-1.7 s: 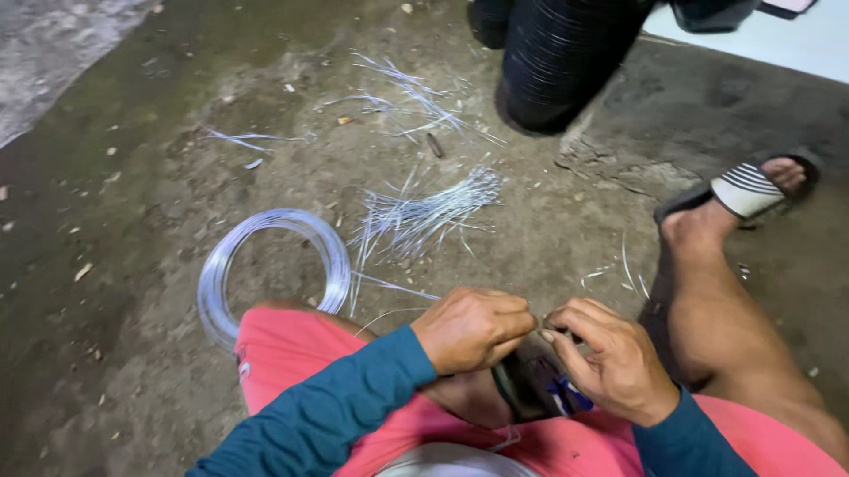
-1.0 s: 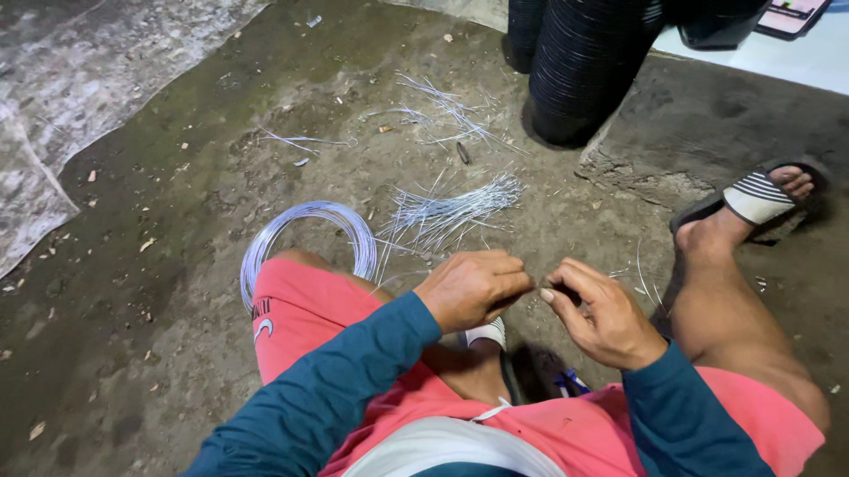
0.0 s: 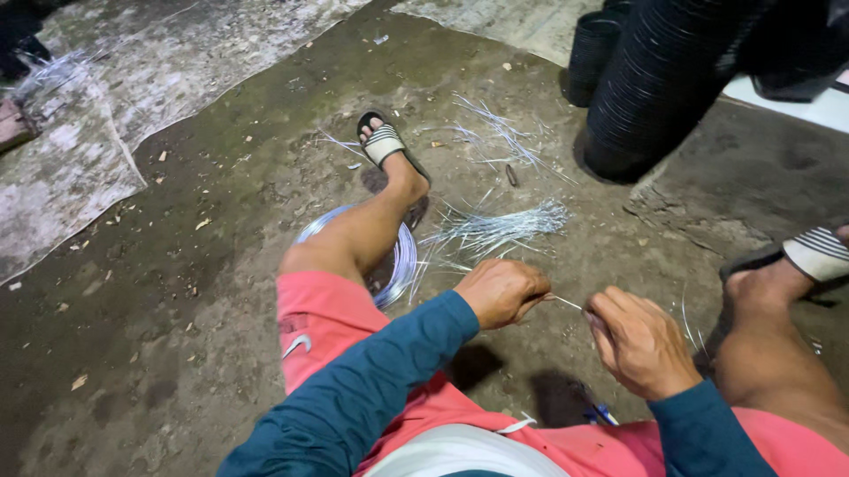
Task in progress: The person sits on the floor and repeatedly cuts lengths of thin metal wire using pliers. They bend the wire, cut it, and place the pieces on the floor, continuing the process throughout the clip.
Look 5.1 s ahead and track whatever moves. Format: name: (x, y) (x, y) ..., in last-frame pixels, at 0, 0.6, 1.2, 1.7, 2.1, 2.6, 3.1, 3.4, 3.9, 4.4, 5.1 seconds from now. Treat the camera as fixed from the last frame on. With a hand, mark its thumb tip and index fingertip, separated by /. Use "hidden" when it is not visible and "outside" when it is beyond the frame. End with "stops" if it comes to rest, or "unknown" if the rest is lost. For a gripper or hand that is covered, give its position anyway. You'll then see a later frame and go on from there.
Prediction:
pliers with blue and cream handles: (598, 409) hidden hidden hidden hidden (590, 438) (579, 412) (541, 335) (529, 329) (521, 332) (519, 328)
small bunch of long thin wire strands: (565, 302) (538, 291) (560, 274) (509, 278) (461, 244) (473, 250) (488, 225) (487, 212) (505, 217) (497, 229) (492, 238)
left hand: (549, 300)/(537, 295) (536, 300)/(537, 301) (512, 319)/(513, 323) (495, 301)/(498, 302) (460, 261)/(466, 265) (476, 264)/(480, 259) (470, 253)/(471, 252) (460, 240)/(461, 236) (456, 251)/(460, 241) (459, 259)/(461, 249) (463, 260)/(467, 253)
right hand: (590, 320)/(594, 311) (562, 322)/(568, 320) (537, 306)/(548, 300) (532, 326)/(545, 315) (553, 380)/(568, 363) (587, 413)/(612, 418) (579, 419)/(587, 422) (532, 338)/(548, 329) (499, 319)/(505, 314) (493, 324)/(501, 317) (495, 319)/(507, 324)

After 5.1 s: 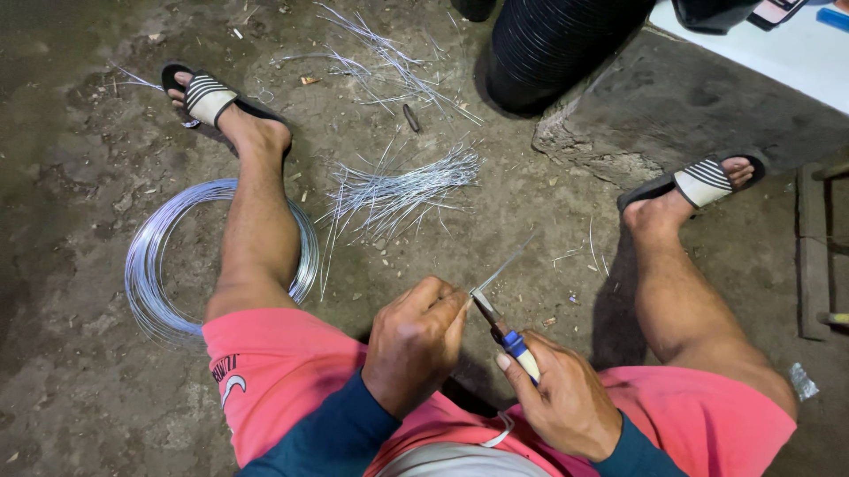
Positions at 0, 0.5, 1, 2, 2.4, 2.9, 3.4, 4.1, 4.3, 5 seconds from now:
pliers with blue and cream handles: (508, 339) (510, 338) (510, 345) (512, 346) (516, 350) (518, 352) (524, 355) (555, 324) (533, 324) (513, 326)
small bunch of long thin wire strands: (496, 274) (495, 275) (507, 279) (580, 251) (581, 258) (582, 264) (597, 273) (485, 214) (499, 219) (447, 231)
left hand: (464, 310)/(466, 298) (469, 303)/(473, 293) (478, 306)/(483, 310) (476, 305)/(487, 317) (481, 313)/(489, 324) (482, 320)/(493, 329) (485, 325)/(497, 337) (486, 318)/(505, 322) (489, 326)/(506, 322) (471, 318)/(485, 317)
right hand: (503, 361)/(514, 360) (500, 362)/(497, 346) (501, 364)/(509, 357) (501, 364)/(502, 353) (502, 359)/(507, 353) (500, 360)/(502, 351) (505, 357)/(509, 354) (522, 349)/(518, 342) (506, 349)/(506, 346) (498, 355)/(500, 361)

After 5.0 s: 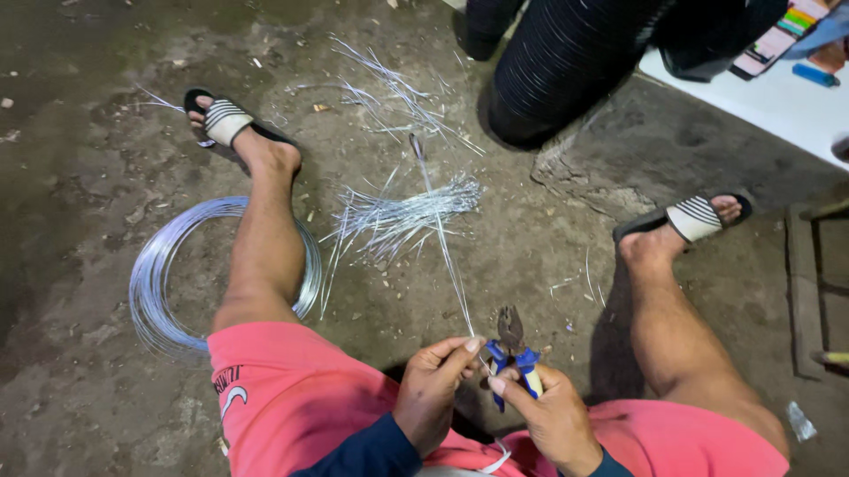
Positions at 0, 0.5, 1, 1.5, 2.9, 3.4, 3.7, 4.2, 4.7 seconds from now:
pliers with blue and cream handles: (512, 354) (522, 367) (513, 360) (552, 331) (572, 338) (538, 347) (535, 346) (541, 367) (537, 348)
small bunch of long thin wire strands: (448, 258) (433, 281) (406, 236) (473, 253) (507, 297) (509, 298) (510, 300) (499, 324) (429, 252)
left hand: (471, 345)/(485, 344) (407, 243)/(419, 239) (396, 217)/(406, 209) (470, 263)/(472, 256) (498, 308)/(499, 303) (498, 309)/(497, 302) (498, 310)/(497, 304) (502, 326)/(503, 331) (435, 261)/(436, 255)
right hand: (496, 384)/(499, 389) (483, 379)/(476, 380) (470, 354)/(470, 355) (532, 344)/(537, 351) (554, 340)/(561, 349) (532, 360)/(539, 362) (529, 359)/(539, 362) (532, 384)/(539, 403) (535, 365)/(548, 373)

